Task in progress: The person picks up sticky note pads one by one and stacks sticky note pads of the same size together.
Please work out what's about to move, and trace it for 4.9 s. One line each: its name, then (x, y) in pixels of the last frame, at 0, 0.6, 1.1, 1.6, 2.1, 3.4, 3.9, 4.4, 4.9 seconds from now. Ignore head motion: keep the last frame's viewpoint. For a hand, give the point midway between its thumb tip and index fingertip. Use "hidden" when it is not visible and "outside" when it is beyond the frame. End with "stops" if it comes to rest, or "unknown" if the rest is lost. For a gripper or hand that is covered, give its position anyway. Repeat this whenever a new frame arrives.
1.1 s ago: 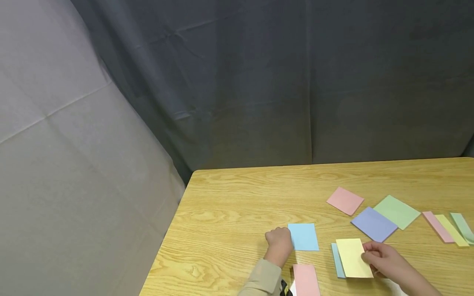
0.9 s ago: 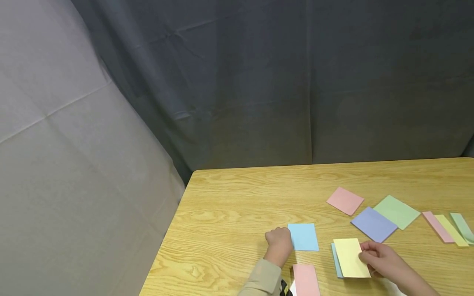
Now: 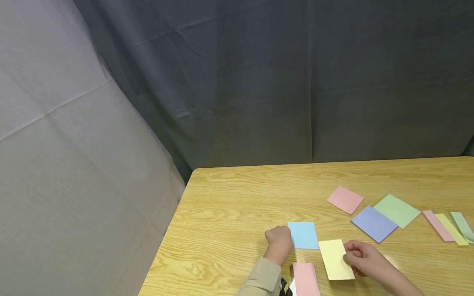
yellow rectangular sticky note pad: (336, 260) (322, 270) (310, 279) (307, 281) (305, 277) stops
right hand: (345, 253) (332, 262) (321, 273) (321, 276) (323, 274) (382, 236) (389, 225) (383, 218) (380, 221)

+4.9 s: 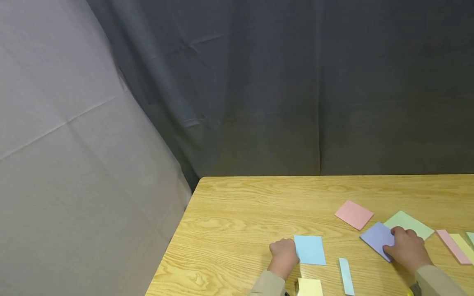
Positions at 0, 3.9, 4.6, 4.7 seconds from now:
purple square sticky note pad: (382, 242) (366, 236) (353, 234) (351, 234)
right hand: (391, 237) (383, 232) (370, 228) (368, 228)

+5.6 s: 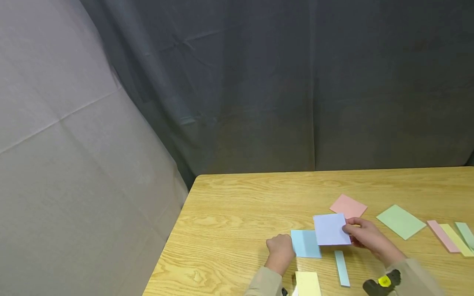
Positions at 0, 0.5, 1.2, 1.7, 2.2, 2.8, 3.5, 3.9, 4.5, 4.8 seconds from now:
purple square sticky note pad: (332, 229) (328, 230) (324, 231) (321, 232) (319, 234) (318, 235) (312, 236) (308, 238) (306, 241) (307, 243)
right hand: (348, 225) (343, 225) (340, 226) (336, 226) (333, 229) (332, 231) (327, 232) (323, 233) (323, 240) (324, 241)

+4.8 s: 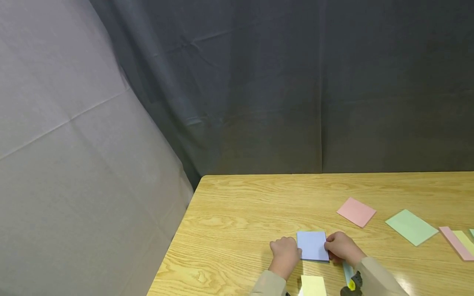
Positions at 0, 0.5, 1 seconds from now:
right hand: (330, 245) (342, 234) (355, 232)

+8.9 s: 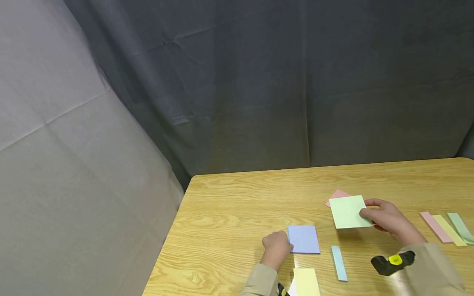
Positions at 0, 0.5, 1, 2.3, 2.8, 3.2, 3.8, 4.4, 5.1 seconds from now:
green square sticky note pad: (350, 211) (345, 212) (342, 214) (322, 225) (311, 231) (307, 235) (303, 237) stops
right hand: (365, 207) (361, 208) (357, 209) (337, 221) (325, 228) (321, 232) (320, 236) (326, 231) (348, 224)

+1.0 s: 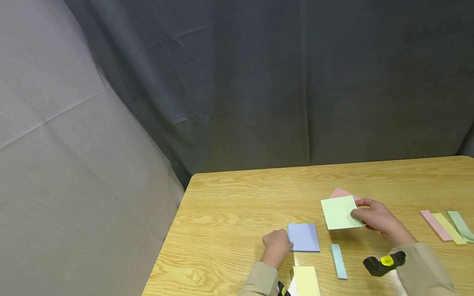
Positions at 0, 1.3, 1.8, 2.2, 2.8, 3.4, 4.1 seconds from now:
green square sticky note pad: (341, 212) (321, 224) (310, 230) (306, 233) (303, 235) stops
right hand: (356, 208) (336, 220) (325, 226) (321, 231) (319, 234) (326, 230) (347, 222)

